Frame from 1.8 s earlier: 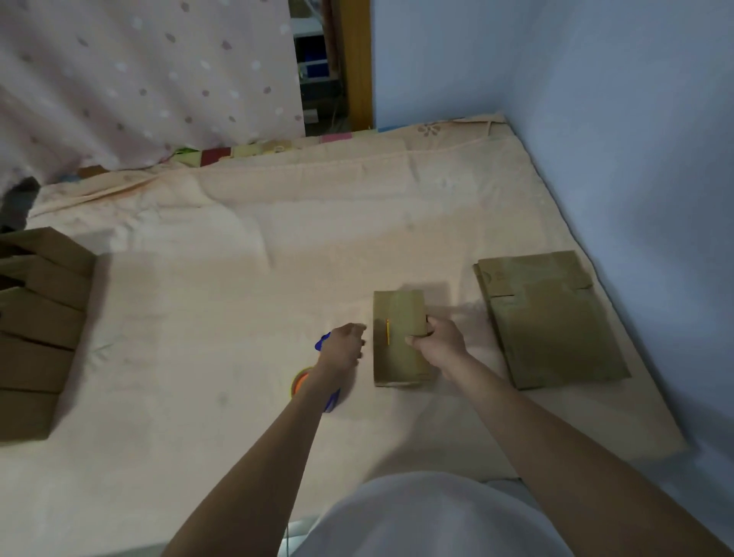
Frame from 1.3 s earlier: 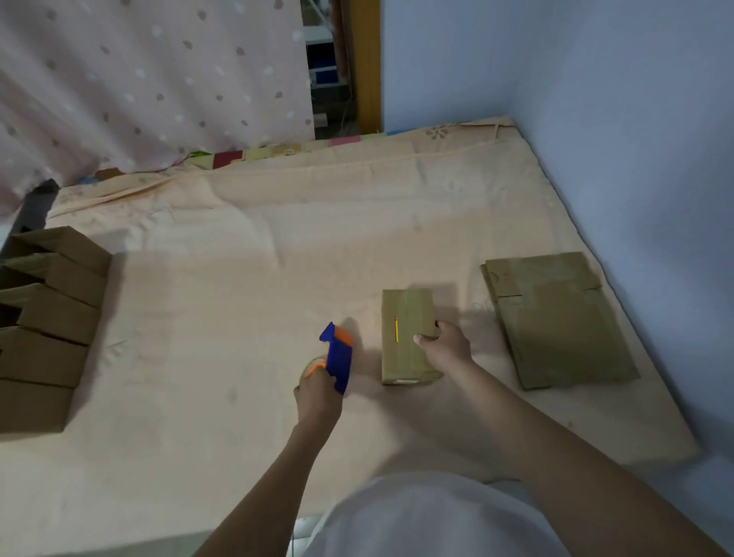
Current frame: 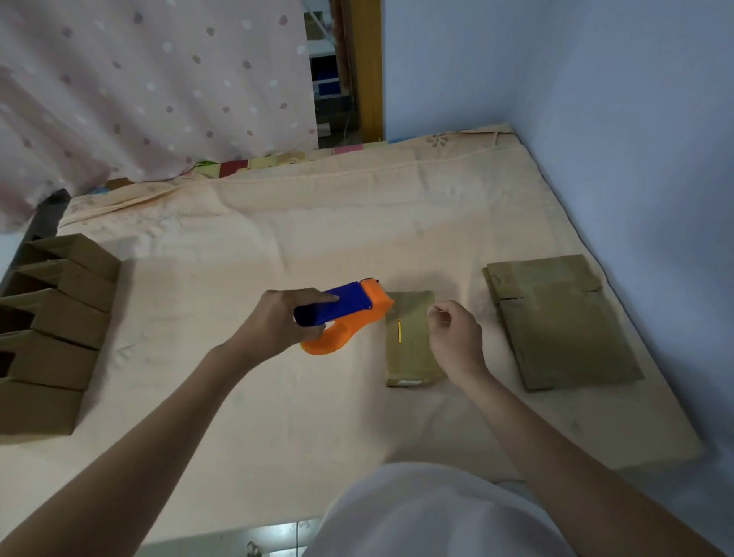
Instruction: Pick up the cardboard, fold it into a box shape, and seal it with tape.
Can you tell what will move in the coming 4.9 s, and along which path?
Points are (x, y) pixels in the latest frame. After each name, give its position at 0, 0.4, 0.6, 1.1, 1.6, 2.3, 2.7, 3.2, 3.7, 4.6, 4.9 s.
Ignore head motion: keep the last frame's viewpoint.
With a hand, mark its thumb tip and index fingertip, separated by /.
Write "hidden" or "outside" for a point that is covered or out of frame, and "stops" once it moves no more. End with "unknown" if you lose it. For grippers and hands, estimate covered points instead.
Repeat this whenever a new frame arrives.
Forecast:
small brown cardboard box: (411, 339) (411, 339) (411, 339) (411, 339) (411, 339) (411, 339) (411, 339) (411, 339) (399, 345) (385, 331) (380, 325)
blue and orange tape dispenser: (342, 316) (365, 329) (368, 341) (374, 370) (382, 375) (362, 372) (362, 374) (359, 377) (354, 376) (345, 359) (338, 353)
left hand: (319, 331)/(333, 300) (337, 342)/(360, 318) (341, 350)/(363, 330) (344, 383)/(365, 359) (347, 394)/(368, 372) (331, 388)/(354, 370) (331, 391)/(355, 374) (333, 394)/(354, 376) (339, 377)/(351, 369) (339, 370)/(352, 357) (334, 362)/(349, 348)
right hand: (434, 310)/(429, 310) (414, 315)/(404, 323) (410, 336)/(405, 335) (417, 361)/(415, 362) (444, 371)/(442, 374) (449, 371)/(448, 381) (443, 371)/(443, 382) (418, 363)/(434, 372) (425, 371)/(441, 383) (424, 368)/(440, 379) (425, 370)/(442, 376)

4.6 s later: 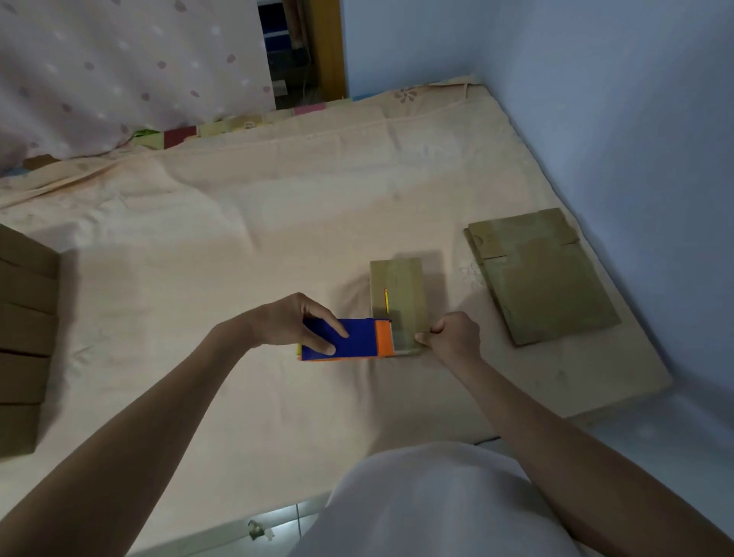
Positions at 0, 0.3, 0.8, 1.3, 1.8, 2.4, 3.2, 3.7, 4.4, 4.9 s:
blue and orange tape dispenser: (349, 340) (344, 337) (342, 337) (346, 338) (345, 339) (337, 341) (331, 346) (331, 345) (311, 348) (337, 348)
left hand: (333, 349)/(345, 335) (326, 341)/(340, 325) (331, 340)/(337, 317) (333, 360)/(341, 323) (327, 359)/(336, 322) (316, 360)/(328, 326) (311, 367)/(324, 335) (310, 366)/(324, 336) (293, 367)/(306, 342) (342, 352)/(341, 335)
right hand: (417, 336)/(435, 345) (418, 338)/(437, 343) (419, 337)/(434, 343) (420, 336)/(434, 339) (420, 336)/(434, 340) (419, 336)/(433, 339) (417, 336)/(431, 341) (389, 336)/(427, 324) (391, 337)/(425, 328) (390, 338)/(423, 328)

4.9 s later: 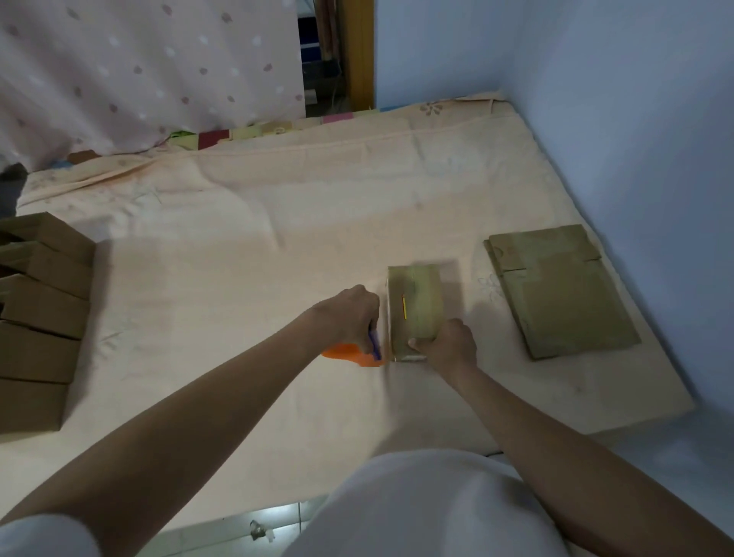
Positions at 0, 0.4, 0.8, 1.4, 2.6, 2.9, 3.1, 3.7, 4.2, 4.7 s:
blue and orange tape dispenser: (357, 348) (316, 292) (318, 337) stops
left hand: (362, 351)/(362, 335) (319, 332)/(331, 301) (345, 373)/(355, 361) (383, 358)/(383, 352) (387, 340)/(395, 351) (392, 334)/(390, 325) (387, 347)/(401, 322) (405, 358)/(409, 330) (407, 348)/(410, 324) (412, 360)/(408, 332)
right hand: (408, 342)/(441, 335) (407, 341)/(444, 333) (409, 341)/(444, 332) (409, 343)/(443, 334) (409, 340)/(440, 332) (459, 339)/(444, 316) (469, 349)/(444, 317) (453, 352)/(445, 320) (442, 337)/(438, 321) (444, 347)/(438, 321)

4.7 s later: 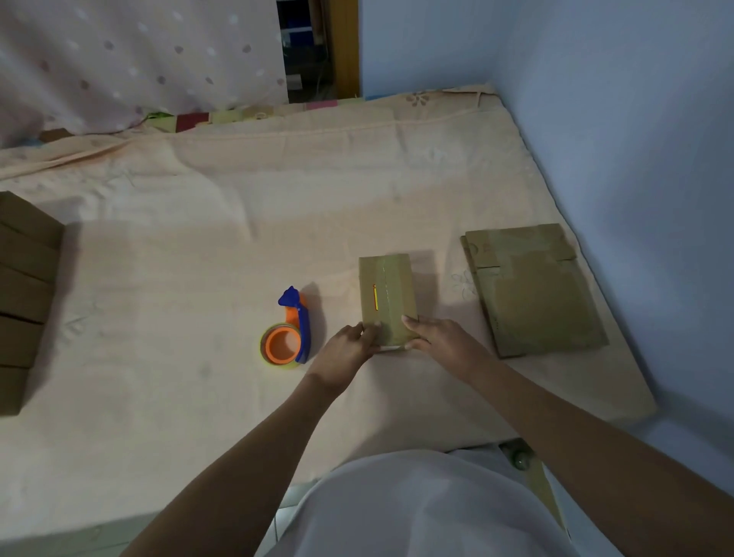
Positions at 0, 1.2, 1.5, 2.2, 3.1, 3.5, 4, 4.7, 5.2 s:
small brown cardboard box: (388, 301) (390, 303) (392, 303) (399, 246) (395, 332) (389, 332) (406, 327) (420, 333) (414, 329)
left hand: (376, 355)/(374, 326) (356, 354)/(380, 320) (358, 341)/(378, 313) (340, 269)/(354, 276) (394, 347)/(371, 319) (364, 343)/(372, 332) (351, 323)/(355, 315) (400, 321)/(380, 323) (394, 318)/(376, 324)
right hand: (407, 343)/(404, 316) (419, 343)/(405, 318) (432, 332)/(414, 313) (453, 262)/(438, 280) (391, 314)/(408, 318) (403, 326)/(404, 325) (440, 312)/(443, 331) (435, 328)/(460, 316) (439, 318)/(448, 323)

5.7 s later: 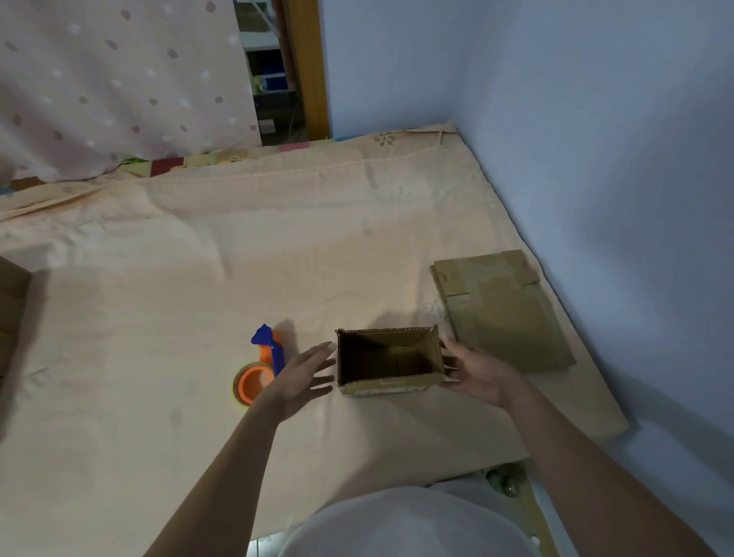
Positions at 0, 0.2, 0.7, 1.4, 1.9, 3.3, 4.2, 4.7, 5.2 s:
small brown cardboard box: (389, 361) (392, 358) (432, 324) (358, 403) outside outside outside outside outside
left hand: (335, 347)/(335, 345) (341, 351)/(346, 350) (381, 317)/(369, 317) (286, 409)/(289, 406) outside outside outside outside outside
right hand: (438, 337)/(425, 346) (433, 338)/(424, 348) (462, 294)/(460, 302) (379, 332)/(375, 353) (126, 483)/(157, 484) outside outside outside outside

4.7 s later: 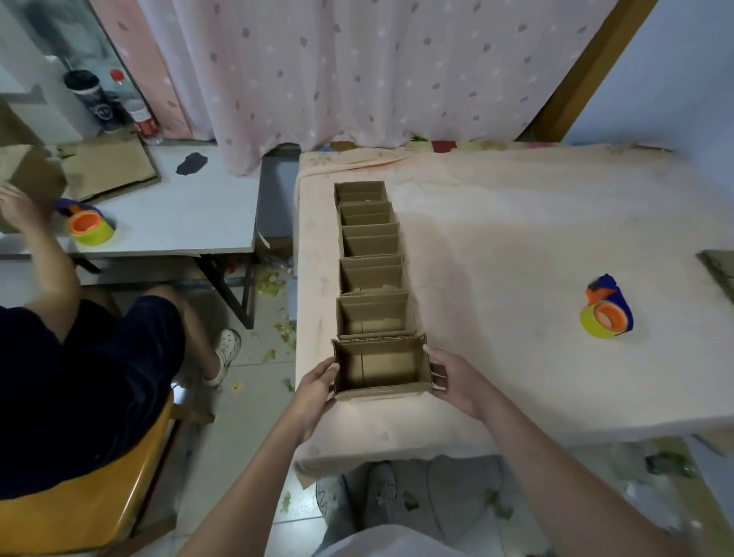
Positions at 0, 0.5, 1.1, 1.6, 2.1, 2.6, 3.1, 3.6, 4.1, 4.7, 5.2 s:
small brown cardboard box: (381, 366) (380, 365) (397, 378) hidden hidden hidden hidden hidden hidden hidden hidden
left hand: (335, 364)/(335, 356) (336, 360)/(336, 351) (432, 279)/(428, 259) (617, 228)/(596, 213) outside/(720, 194) outside outside outside outside outside/(732, 277) outside
right hand: (421, 348)/(411, 355) (416, 347)/(409, 354) (477, 280)/(491, 263) (662, 230)/(664, 232) outside outside outside outside outside outside outside

